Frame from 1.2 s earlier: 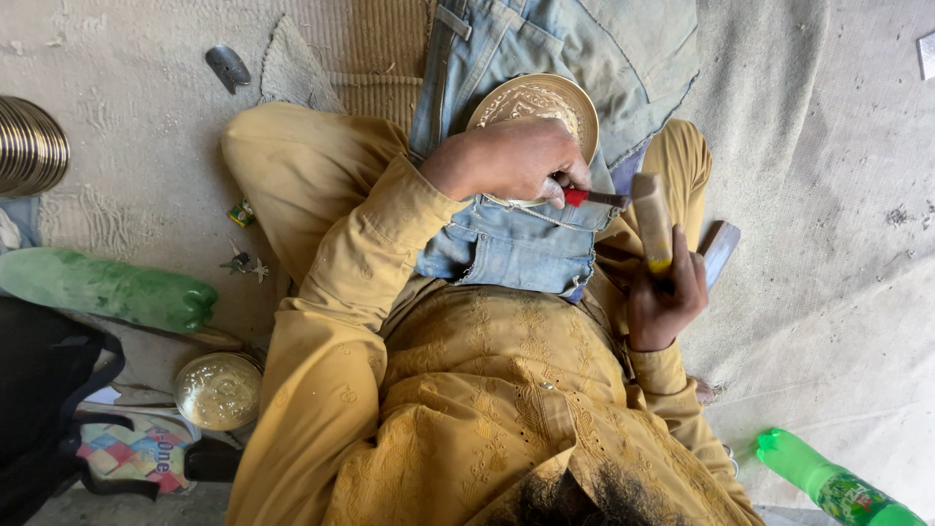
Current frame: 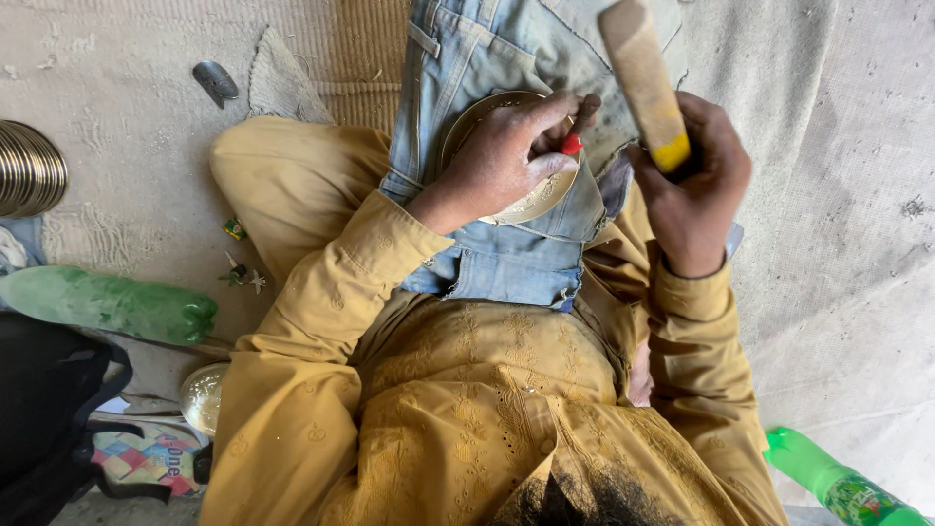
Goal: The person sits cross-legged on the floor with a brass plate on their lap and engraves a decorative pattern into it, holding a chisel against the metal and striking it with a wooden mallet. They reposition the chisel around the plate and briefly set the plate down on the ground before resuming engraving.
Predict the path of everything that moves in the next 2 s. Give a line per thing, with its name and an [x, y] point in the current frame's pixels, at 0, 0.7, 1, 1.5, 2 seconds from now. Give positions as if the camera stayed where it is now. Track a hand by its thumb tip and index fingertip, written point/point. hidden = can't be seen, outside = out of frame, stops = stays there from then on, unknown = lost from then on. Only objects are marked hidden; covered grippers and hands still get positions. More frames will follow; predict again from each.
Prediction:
metal chisel with red grip: [576, 134] [598, 152] [605, 160] [603, 169] [575, 152]
wooden mallet stick with yellow band: [647, 91] [689, 156] [729, 171] [717, 179] [690, 165]
left hand: [579, 166]/[586, 97] [589, 181]/[609, 140] [591, 186]/[613, 152] [580, 196]/[596, 172] [568, 183]/[581, 119]
right hand: [631, 146]/[664, 103] [735, 202]/[732, 160] [724, 211]/[752, 181] [703, 222]/[734, 188] [693, 208]/[735, 160]

